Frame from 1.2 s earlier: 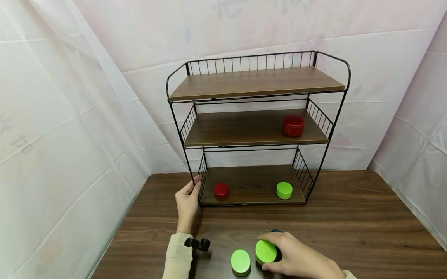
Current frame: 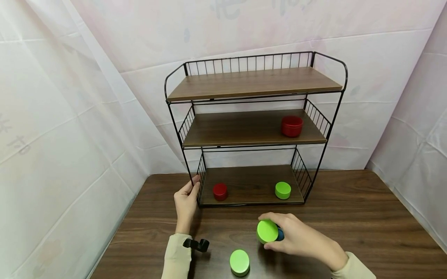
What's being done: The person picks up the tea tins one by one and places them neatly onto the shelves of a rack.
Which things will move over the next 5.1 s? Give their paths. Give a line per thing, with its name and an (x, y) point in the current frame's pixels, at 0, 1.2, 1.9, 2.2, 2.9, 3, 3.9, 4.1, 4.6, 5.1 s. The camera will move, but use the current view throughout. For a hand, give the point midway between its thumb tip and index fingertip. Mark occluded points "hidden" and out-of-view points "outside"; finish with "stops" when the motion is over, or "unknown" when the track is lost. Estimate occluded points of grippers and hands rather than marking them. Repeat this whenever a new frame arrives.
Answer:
green round tea tin: (267, 232) (260, 217) (251, 204) (244, 196) (239, 185) (238, 184) (225, 162) (224, 157) (222, 140) (221, 132)
right hand: (255, 234) (248, 220) (238, 206) (231, 198) (227, 186) (225, 185) (212, 164) (211, 157) (209, 141) (208, 130)

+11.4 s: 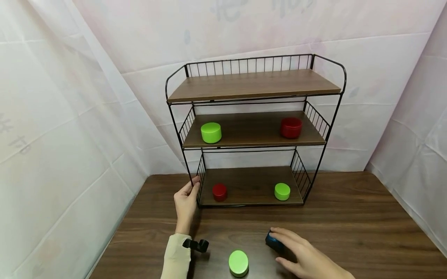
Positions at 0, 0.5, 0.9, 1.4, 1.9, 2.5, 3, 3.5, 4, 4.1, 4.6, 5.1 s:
blue round tea tin: (274, 241) (273, 241) (273, 238) (274, 237) (274, 235) (274, 235) (275, 234) (274, 234) (277, 225) (277, 223) (279, 208) (282, 194)
right hand: (267, 247) (266, 247) (267, 240) (268, 232) (266, 233) (267, 233) (266, 235) (266, 235) (270, 225) (270, 222) (272, 208) (275, 195)

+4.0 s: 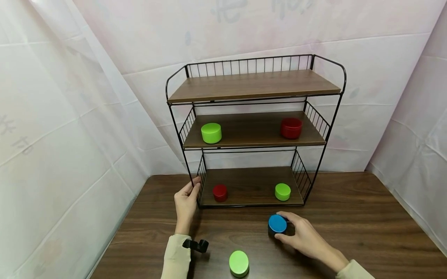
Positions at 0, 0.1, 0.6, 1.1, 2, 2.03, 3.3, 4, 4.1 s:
blue round tea tin: (277, 226) (277, 223) (279, 209) (282, 194) (283, 169) (283, 168) (297, 125) (298, 112) (298, 110)
right hand: (270, 225) (270, 223) (272, 208) (275, 195) (276, 169) (276, 168) (290, 125) (291, 111) (291, 109)

